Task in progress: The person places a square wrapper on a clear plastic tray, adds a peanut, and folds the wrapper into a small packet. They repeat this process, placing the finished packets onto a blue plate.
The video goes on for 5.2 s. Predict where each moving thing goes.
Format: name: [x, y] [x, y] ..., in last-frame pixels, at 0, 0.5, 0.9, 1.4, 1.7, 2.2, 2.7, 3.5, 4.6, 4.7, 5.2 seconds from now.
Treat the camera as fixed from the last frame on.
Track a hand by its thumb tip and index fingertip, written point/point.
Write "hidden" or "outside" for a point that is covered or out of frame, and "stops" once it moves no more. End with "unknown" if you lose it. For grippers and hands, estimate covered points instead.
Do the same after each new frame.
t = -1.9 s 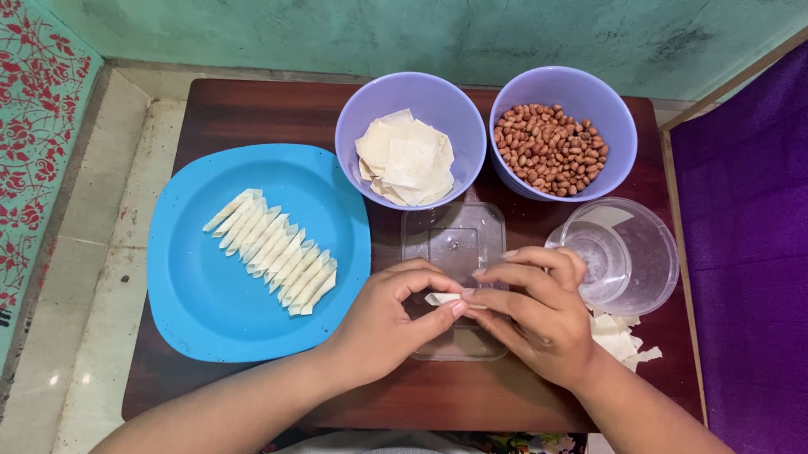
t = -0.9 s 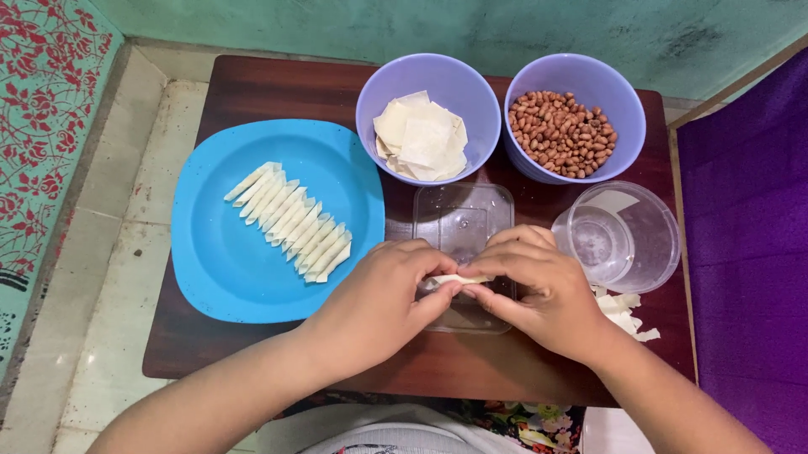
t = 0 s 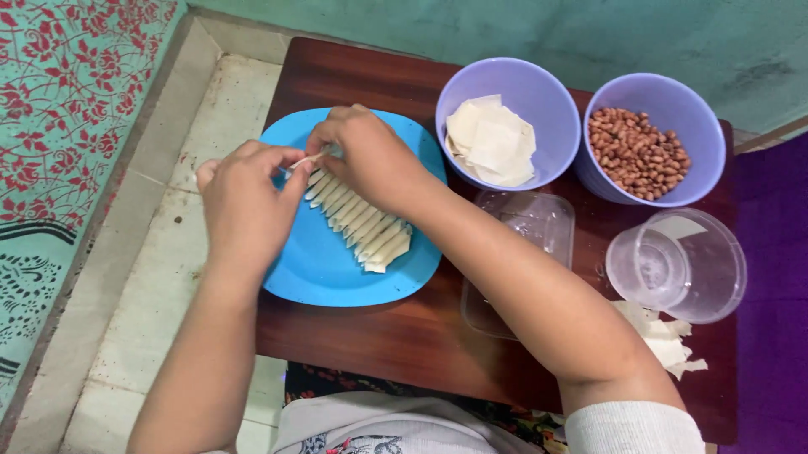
square white pastry wrapper: [494, 145] [494, 145] [494, 145] [494, 145] [494, 145] [494, 145] [506, 134] [514, 164] [521, 287] stops
left hand: [306, 168]/[302, 162] [295, 161]/[294, 158] [294, 162]/[290, 156] [298, 167]/[299, 163] [300, 165]/[297, 160] [324, 187]/[325, 176] [490, 152]/[483, 139] [503, 168]/[506, 164] [503, 285]/[520, 272] [498, 285]/[514, 274] [518, 295]/[520, 274]
right hand: [323, 163]/[320, 158] [321, 157]/[318, 153] [316, 153]/[313, 152] [322, 151]/[315, 153] [328, 155]/[319, 153] [344, 164]/[338, 157] [521, 150]/[515, 126] [536, 178]/[543, 163] [539, 299]/[543, 309] [541, 302]/[550, 309] [539, 296]/[548, 298]

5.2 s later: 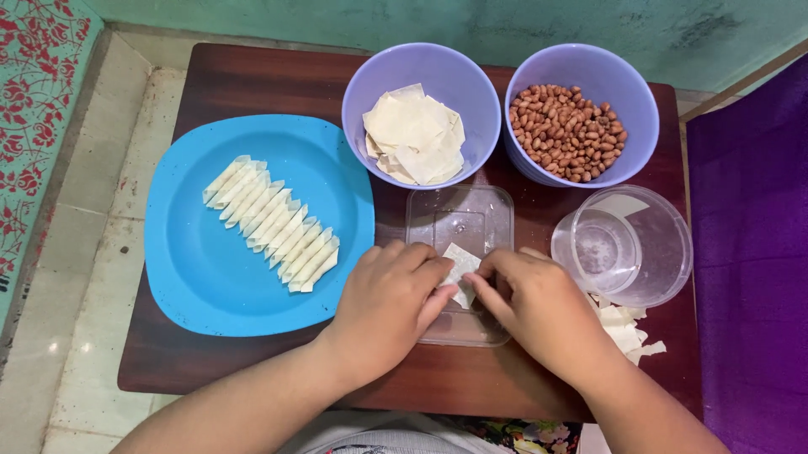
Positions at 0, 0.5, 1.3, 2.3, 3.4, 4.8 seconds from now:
square white pastry wrapper: [460, 272] [456, 271] [464, 292] hidden [462, 279] [462, 276]
left hand: [449, 288]/[450, 265] [441, 287]/[447, 274] [526, 201]/[519, 195] [553, 244]/[559, 228] [434, 302]/[449, 269] [437, 306]/[449, 270]
right hand: [474, 285]/[485, 285] [467, 291]/[478, 287] [603, 208]/[595, 188] [582, 248]/[579, 218] [467, 308]/[464, 292] [467, 317]/[473, 294]

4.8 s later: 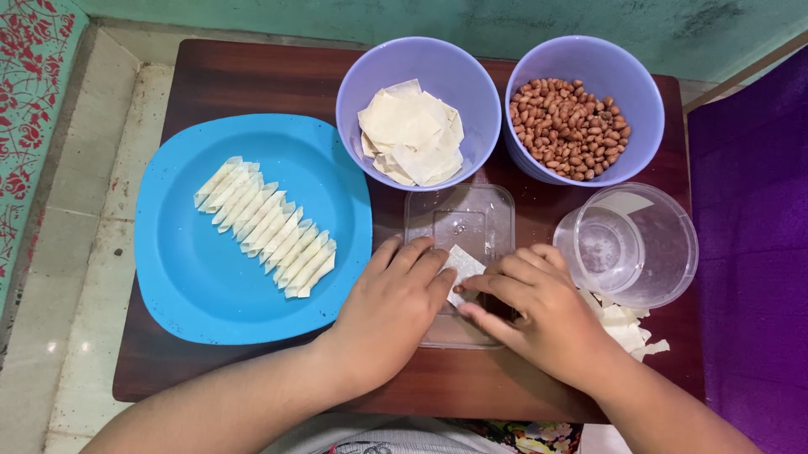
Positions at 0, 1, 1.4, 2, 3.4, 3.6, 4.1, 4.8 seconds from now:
left hand: [435, 301]/[447, 265] [455, 307]/[458, 282] [450, 301]/[453, 295] [451, 298]/[448, 294] [452, 299]/[448, 293] [451, 300]/[447, 294] [451, 301]/[448, 291] [451, 297]/[449, 287]

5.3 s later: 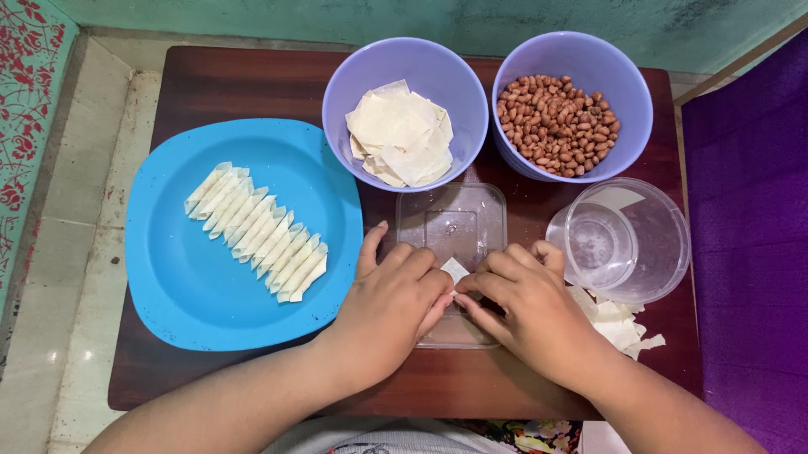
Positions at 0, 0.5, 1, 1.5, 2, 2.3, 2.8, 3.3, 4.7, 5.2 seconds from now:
right hand: [463, 304]/[463, 291] [465, 302]/[463, 291] [465, 302]/[464, 290] [464, 301]/[462, 282] [464, 296]/[462, 283] [465, 297]/[463, 282] [608, 242]/[586, 229] [588, 232]/[598, 265] [486, 310]/[460, 287] [485, 309]/[465, 277]

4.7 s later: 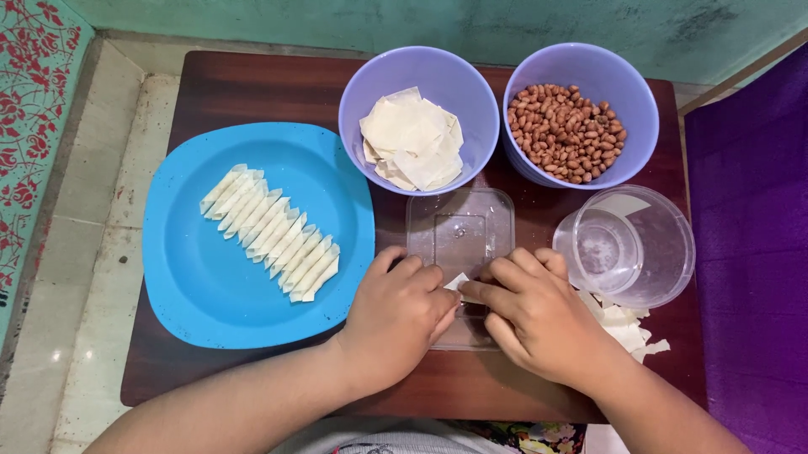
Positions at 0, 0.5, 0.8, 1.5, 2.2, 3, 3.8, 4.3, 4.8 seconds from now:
left hand: [451, 303]/[450, 297] [452, 301]/[448, 299] [453, 304]/[450, 299] [456, 293]/[447, 289] [455, 291]/[449, 285] [457, 291]/[450, 280] [461, 290]/[457, 276] [463, 295]/[460, 285] [464, 293]/[465, 284]
right hand: [492, 312]/[466, 289] [491, 311]/[471, 279] [492, 312]/[478, 288] [472, 300]/[475, 293] [470, 302]/[469, 288] [469, 297]/[467, 278] [477, 292]/[474, 270] [479, 292]/[474, 257] [479, 291]/[476, 270]

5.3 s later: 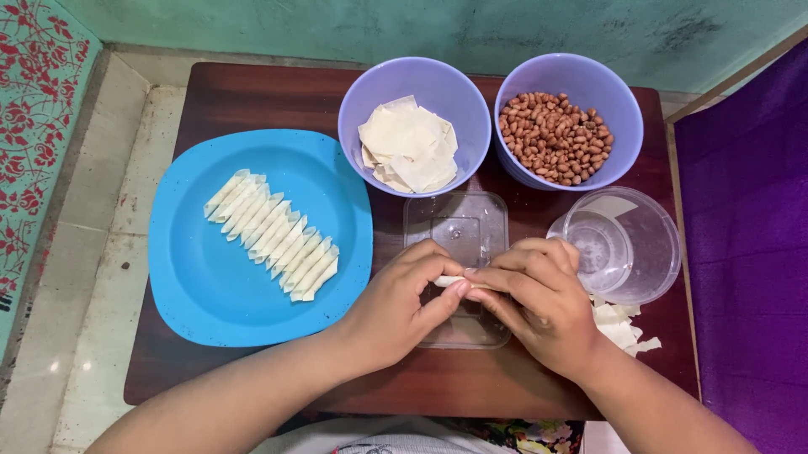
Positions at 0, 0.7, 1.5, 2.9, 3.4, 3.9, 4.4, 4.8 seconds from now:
square white pastry wrapper: [458, 282] [461, 283] [470, 286] [469, 281] [469, 283] [477, 291] [396, 285] [314, 280]
left hand: [461, 291]/[464, 283] [464, 297]/[470, 278] [461, 287]/[467, 289] [461, 290]/[461, 281] [467, 293]/[474, 268] [456, 307]/[467, 280] [384, 302]/[392, 273] [311, 292]/[312, 276]
right hand: [470, 292]/[472, 277] [469, 291]/[473, 276] [468, 297]/[473, 268] [473, 293]/[475, 263] [480, 287]/[480, 278] [478, 307]/[480, 286] [408, 300]/[405, 280] [325, 280]/[324, 273]

